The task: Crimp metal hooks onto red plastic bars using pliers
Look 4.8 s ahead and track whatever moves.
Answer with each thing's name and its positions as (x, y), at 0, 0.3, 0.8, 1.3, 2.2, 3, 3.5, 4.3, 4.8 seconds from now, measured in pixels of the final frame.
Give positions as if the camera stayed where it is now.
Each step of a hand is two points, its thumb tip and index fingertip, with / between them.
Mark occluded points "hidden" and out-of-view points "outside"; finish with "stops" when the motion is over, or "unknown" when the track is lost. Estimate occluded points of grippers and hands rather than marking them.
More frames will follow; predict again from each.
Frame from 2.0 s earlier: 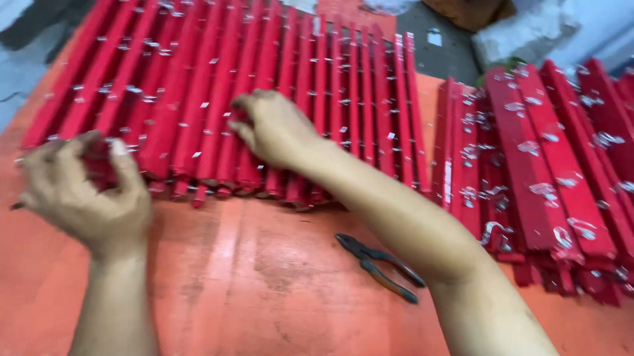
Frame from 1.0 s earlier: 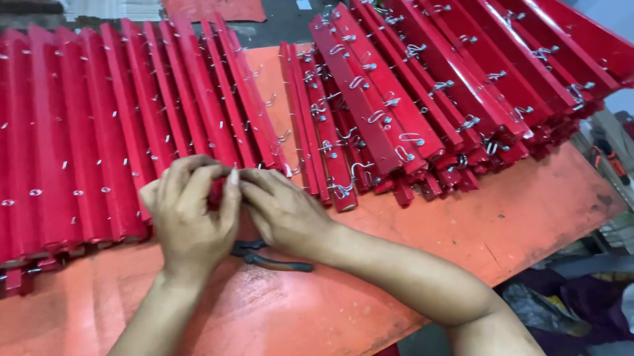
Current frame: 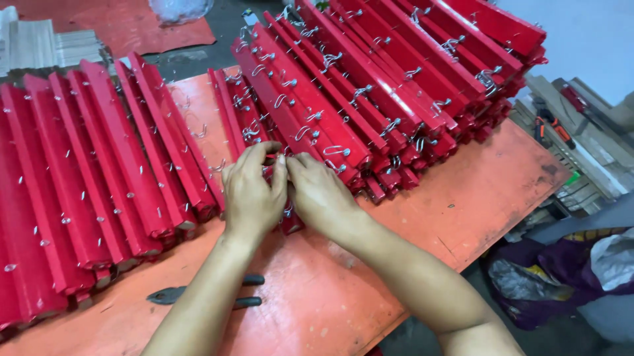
red bar with metal hooks: hidden hidden hidden (434, 7) (281, 182) (215, 284) (215, 300) (213, 302) (170, 342)
left hand: (282, 160)/(281, 147) (324, 120)/(318, 101) (429, 70)/(425, 40) (432, 66)/(429, 42) (264, 161)/(276, 155) (134, 270)/(147, 252) (113, 234)/(126, 230) (66, 244)/(123, 226) (82, 275)/(121, 238)
right hand: (291, 181)/(289, 172) (334, 138)/(331, 119) (445, 51)/(456, 35) (460, 33)/(465, 33) (307, 179)/(307, 186) (196, 273)/(200, 267) (203, 310)/(196, 288) (201, 322)/(199, 286) outside/(189, 325)

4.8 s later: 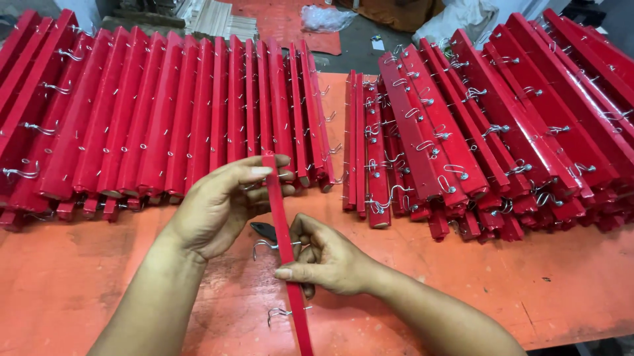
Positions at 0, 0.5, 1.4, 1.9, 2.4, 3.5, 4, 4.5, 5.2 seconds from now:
red bar with metal hooks: (286, 252) (285, 260) (273, 262) (278, 258) (280, 257) (281, 260) (292, 264) (315, 215) (305, 224)
pliers with teal and orange handles: (269, 234) (269, 234) (305, 221) (341, 195) (335, 190) (308, 232) (316, 247) (338, 219) (328, 214)
left hand: (262, 172)/(286, 161) (278, 182)/(284, 171) (275, 194)/(269, 170) (282, 195)/(277, 170) (297, 197)/(290, 169) (288, 192)/(282, 170) (286, 168)/(276, 156) (292, 209)/(286, 179) (272, 209)/(293, 181)
right hand: (278, 274)/(295, 250) (281, 275)/(286, 255) (312, 237)/(308, 227) (347, 198)/(351, 215) (343, 191)/(342, 206) (311, 210)/(301, 247) (303, 263)/(302, 256) (318, 240)/(322, 238) (306, 245)/(306, 233)

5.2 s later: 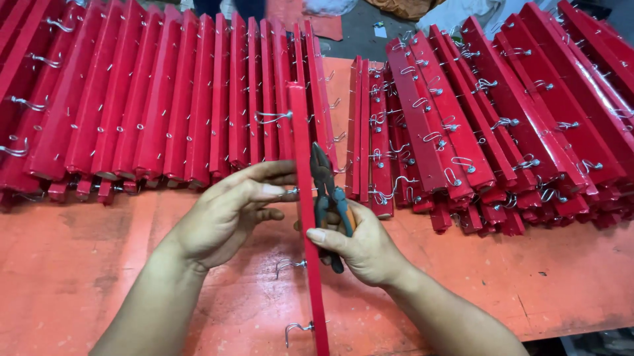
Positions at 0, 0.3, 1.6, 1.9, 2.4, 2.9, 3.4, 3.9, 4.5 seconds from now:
red bar with metal hooks: (308, 213) (297, 225) (284, 237) (288, 239) (285, 241) (278, 241) (285, 219) (317, 165) (316, 158)
pliers with teal and orange handles: (330, 203) (326, 211) (352, 225) (353, 230) (347, 245) (316, 274) (324, 256) (341, 200) (340, 188)
left hand: (275, 196)/(297, 168) (294, 216)/(306, 186) (301, 237)/(290, 207) (309, 240)/(296, 214) (305, 238)/(294, 210) (296, 228)/(284, 208) (287, 184)/(287, 172) (267, 150)/(276, 145) (289, 182)/(298, 177)
right hand: (309, 234)/(308, 222) (298, 249)/(294, 215) (362, 237)/(364, 246) (365, 242)/(369, 252) (348, 233)/(366, 260) (323, 250)/(323, 296) (320, 263)/(306, 268) (317, 235)/(332, 222) (312, 226)/(314, 197)

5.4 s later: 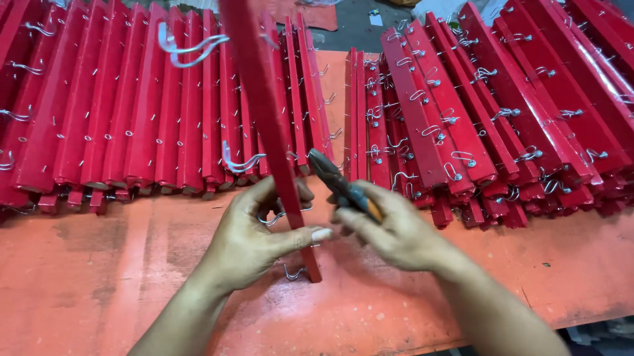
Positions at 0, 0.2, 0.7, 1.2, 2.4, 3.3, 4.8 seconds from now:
red bar with metal hooks: (278, 158) (270, 161) (290, 162) (281, 159) (287, 175) (337, 181) (315, 237)
pliers with teal and orange handles: (347, 193) (368, 214) (365, 222) (353, 222) (337, 194) (366, 186) (334, 222)
left hand: (325, 232)/(308, 196) (319, 229)/(302, 202) (327, 233)/(312, 204) (318, 224)/(306, 191) (281, 182)/(279, 170) (339, 246)/(350, 233) (292, 204)/(297, 196)
right hand: (338, 221)/(335, 211) (374, 234)/(368, 221) (379, 242)/(374, 231) (360, 218)/(381, 246) (343, 218)/(320, 202) (372, 158)/(350, 162) (315, 227)/(314, 227)

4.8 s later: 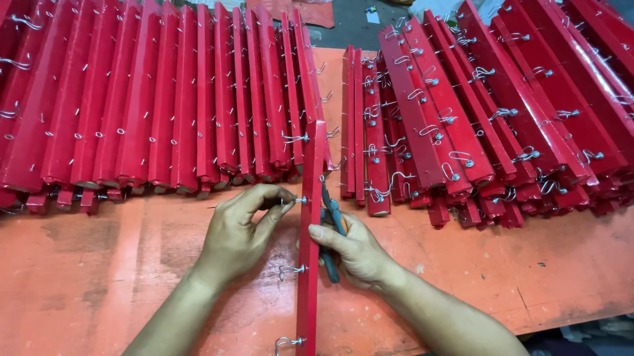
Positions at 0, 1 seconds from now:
pliers with teal and orange handles: (331, 222) (321, 232)
left hand: (288, 204)/(293, 196) (280, 163)/(305, 150)
right hand: (311, 228)/(310, 227) (308, 248)/(301, 238)

